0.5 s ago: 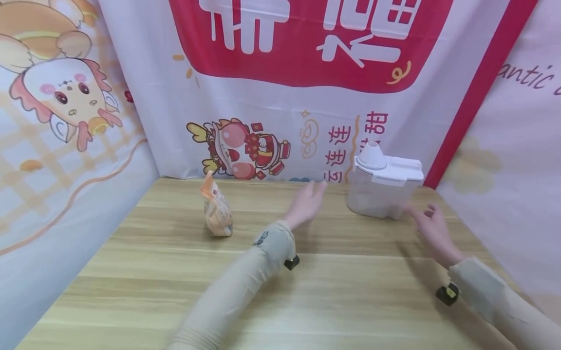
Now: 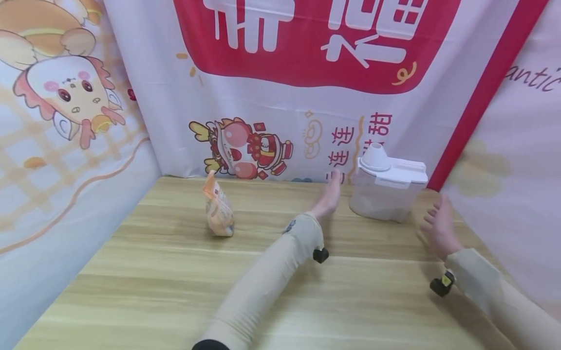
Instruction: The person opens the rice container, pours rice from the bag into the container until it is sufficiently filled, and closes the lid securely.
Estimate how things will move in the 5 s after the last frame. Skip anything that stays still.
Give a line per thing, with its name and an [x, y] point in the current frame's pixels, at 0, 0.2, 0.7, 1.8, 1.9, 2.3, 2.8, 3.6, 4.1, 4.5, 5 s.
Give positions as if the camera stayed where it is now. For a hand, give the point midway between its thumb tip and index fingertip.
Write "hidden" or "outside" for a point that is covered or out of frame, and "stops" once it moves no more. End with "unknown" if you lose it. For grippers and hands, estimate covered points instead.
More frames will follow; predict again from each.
translucent rice container with white lid: [387, 187] [387, 187] [387, 187] [387, 186] [387, 186] [387, 186] [386, 187] [381, 190] [377, 193] [373, 195] [369, 198]
left hand: [334, 170] [338, 171] [353, 166] [356, 165] [356, 166] [357, 166] [356, 168] [352, 173] [347, 177] [343, 180] [338, 183]
right hand: [435, 201] [434, 199] [425, 184] [412, 175] [412, 175] [412, 175] [414, 178] [413, 181] [408, 183] [405, 185] [402, 187]

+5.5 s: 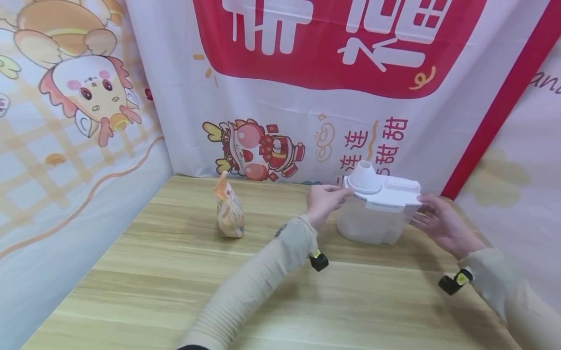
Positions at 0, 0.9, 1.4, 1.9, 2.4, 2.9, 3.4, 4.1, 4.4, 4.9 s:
translucent rice container with white lid: [378, 205] [363, 213] [351, 215] [342, 218] [334, 222] stops
left hand: [346, 190] [327, 196] [315, 199] [304, 203] [296, 208] [287, 210] [297, 209] stops
right hand: [413, 197] [396, 202] [382, 207] [373, 207] [366, 211] [366, 205] [367, 203] [367, 204] [366, 205] [363, 208]

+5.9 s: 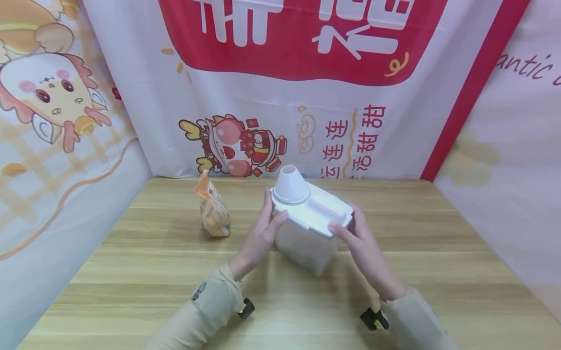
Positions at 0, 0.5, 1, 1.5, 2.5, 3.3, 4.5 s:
left hand: [272, 196] [282, 212] [283, 208] [278, 201] [278, 199] [278, 198] [276, 205]
right hand: [330, 212] [332, 210] [335, 210] [330, 215] [328, 220] [327, 220] [311, 202]

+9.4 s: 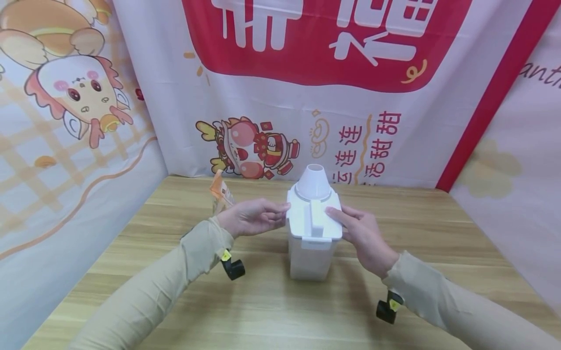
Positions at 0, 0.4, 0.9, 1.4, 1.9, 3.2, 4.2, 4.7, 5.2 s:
left hand: [285, 205] [285, 206] [285, 206] [285, 206] [285, 205] [306, 228] stops
right hand: [326, 205] [327, 206] [326, 206] [326, 206] [326, 206] [336, 216] stops

